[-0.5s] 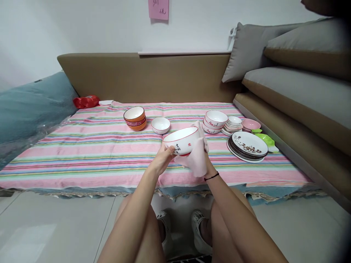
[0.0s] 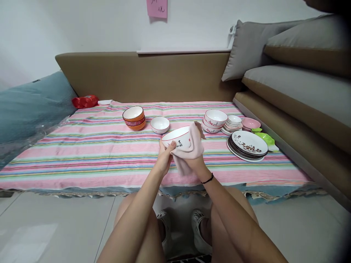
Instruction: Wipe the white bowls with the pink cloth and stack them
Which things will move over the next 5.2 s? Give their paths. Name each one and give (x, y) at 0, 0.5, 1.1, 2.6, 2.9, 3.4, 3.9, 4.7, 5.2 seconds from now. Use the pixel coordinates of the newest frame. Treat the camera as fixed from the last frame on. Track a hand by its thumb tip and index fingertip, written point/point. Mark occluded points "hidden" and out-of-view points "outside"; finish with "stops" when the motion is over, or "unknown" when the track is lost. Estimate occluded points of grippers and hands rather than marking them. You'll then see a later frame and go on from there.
white bowl with red rim and floral print: (179, 140) (178, 140) (180, 146) (179, 143) (175, 141) (177, 146) (162, 142) (169, 146) (174, 148)
pink cloth: (190, 149) (194, 147) (190, 151) (188, 150) (186, 147) (191, 149) (178, 148) (179, 156) (190, 159)
left hand: (175, 140)/(172, 136) (173, 139)/(170, 137) (180, 149)/(175, 138) (172, 142)/(168, 135) (167, 143)/(161, 133) (165, 145)/(165, 136) (150, 141)/(150, 136) (157, 144)/(158, 137) (159, 144)/(163, 138)
right hand: (174, 149)/(190, 126) (176, 151)/(190, 128) (188, 146)/(192, 151) (203, 139)/(202, 134) (199, 136)/(193, 131) (194, 136)/(188, 126) (189, 140)/(182, 132) (185, 143)/(187, 131) (194, 137)/(179, 135)

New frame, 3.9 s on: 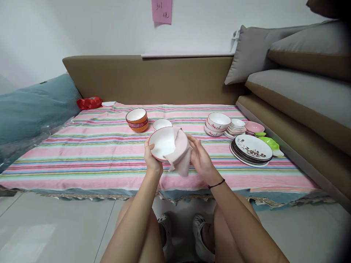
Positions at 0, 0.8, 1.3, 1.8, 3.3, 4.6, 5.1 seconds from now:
white bowl with red rim and floral print: (166, 145) (172, 148) (177, 151) (182, 152) (177, 153) (178, 156) (180, 154)
pink cloth: (181, 151) (182, 159) (194, 162) (199, 158) (189, 161) (193, 160) (193, 168)
left hand: (154, 144)/(154, 138) (160, 146)/(162, 139) (163, 147)/(166, 141) (169, 147)/(174, 144) (164, 144)/(167, 145) (167, 145)/(170, 146) (157, 139)/(162, 139)
right hand: (192, 143)/(186, 135) (189, 147)/(191, 134) (197, 140)/(182, 138) (200, 136)/(187, 136) (193, 141)/(181, 141) (192, 142)/(183, 142) (192, 145)/(191, 150)

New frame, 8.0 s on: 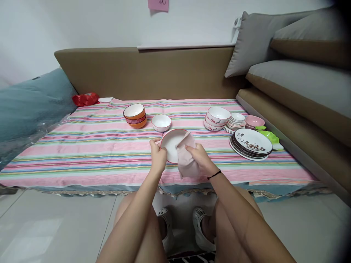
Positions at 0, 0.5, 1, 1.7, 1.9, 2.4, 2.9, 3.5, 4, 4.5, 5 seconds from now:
white bowl with red rim and floral print: (177, 146) (182, 157) (174, 146) (181, 149) (179, 143) (181, 141) (184, 153) (183, 156) (179, 145) (180, 151) (181, 155)
pink cloth: (187, 156) (184, 150) (183, 156) (187, 146) (188, 151) (191, 150) (189, 150) (188, 153) (186, 148) (188, 151) (186, 155)
left hand: (165, 151)/(161, 140) (172, 154)/(179, 146) (164, 149)/(167, 137) (170, 150)/(175, 147) (172, 148)/(174, 146) (185, 152)/(183, 148) (175, 155)/(178, 152) (174, 162)/(178, 157) (173, 153)/(173, 145) (170, 160)/(174, 152) unknown
right hand: (185, 146)/(184, 150) (189, 148)/(184, 148) (184, 144)/(182, 148) (194, 144)/(188, 135) (190, 141)/(187, 141) (196, 137)/(194, 137) (194, 143)/(189, 139) (189, 146)/(187, 146) (189, 143)/(188, 144) (190, 144)/(192, 145) (188, 145)/(187, 147)

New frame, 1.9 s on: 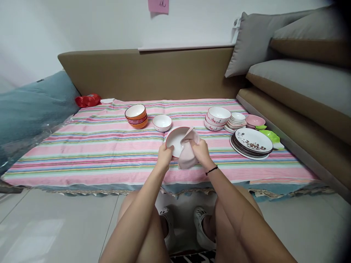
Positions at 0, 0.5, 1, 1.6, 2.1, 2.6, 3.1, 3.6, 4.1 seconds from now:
white bowl with red rim and floral print: (180, 142) (182, 141) (185, 152) (183, 155) (180, 145) (181, 150) (182, 154) (180, 145) (181, 166)
pink cloth: (189, 150) (192, 149) (189, 150) (188, 153) (187, 147) (188, 151) (187, 154) (187, 150) (178, 155)
left hand: (173, 147)/(175, 145) (186, 151)/(184, 147) (175, 154)/(178, 151) (175, 161)/(179, 156) (174, 152)/(174, 144) (171, 159)/(175, 151) unknown
right hand: (191, 141)/(187, 141) (196, 137)/(194, 136) (195, 143)/(190, 139) (190, 145)/(188, 145) (189, 143)/(188, 144) (190, 144)/(192, 145) (188, 145)/(187, 146) (188, 144)/(190, 146) (179, 154)/(178, 156)

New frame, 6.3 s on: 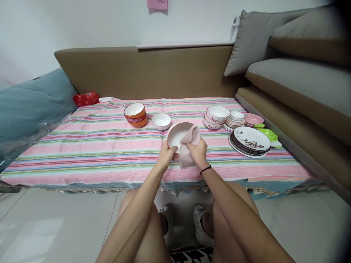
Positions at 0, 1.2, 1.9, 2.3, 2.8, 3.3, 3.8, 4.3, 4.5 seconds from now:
white bowl with red rim and floral print: (181, 139) (185, 160) (184, 137) (183, 145) stops
pink cloth: (189, 147) (186, 154) (193, 149) (192, 146) (185, 142) (183, 147) (181, 150) (184, 147) (184, 146)
left hand: (178, 148)/(176, 143) (176, 151)/(175, 155) (179, 138)/(178, 135) (174, 139)/(178, 139) unknown
right hand: (186, 143)/(189, 139) (185, 145)/(184, 148) (187, 141)/(188, 142) (192, 137)/(190, 137) (190, 144)/(180, 135) (183, 148)/(174, 149) (178, 150)/(173, 142) stops

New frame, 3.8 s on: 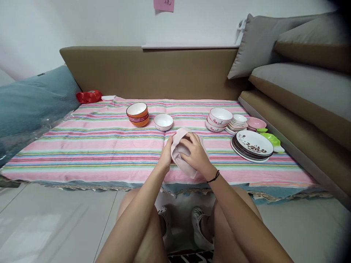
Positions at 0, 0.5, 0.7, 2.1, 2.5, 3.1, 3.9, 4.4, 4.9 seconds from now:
pink cloth: (184, 151) (186, 149) (186, 147) (188, 152) (189, 156) (185, 153) (184, 156) (185, 157) (186, 153)
left hand: (171, 135)/(179, 136) (174, 137)/(182, 141) (178, 141)/(183, 144) unknown
right hand: (180, 151)/(176, 143) (181, 152)/(178, 141) (180, 153)/(176, 142) (181, 151)/(172, 148) (179, 156)/(173, 154) (175, 156)/(171, 148) (178, 157)/(171, 146) (178, 158)/(170, 153) (176, 157)/(168, 146)

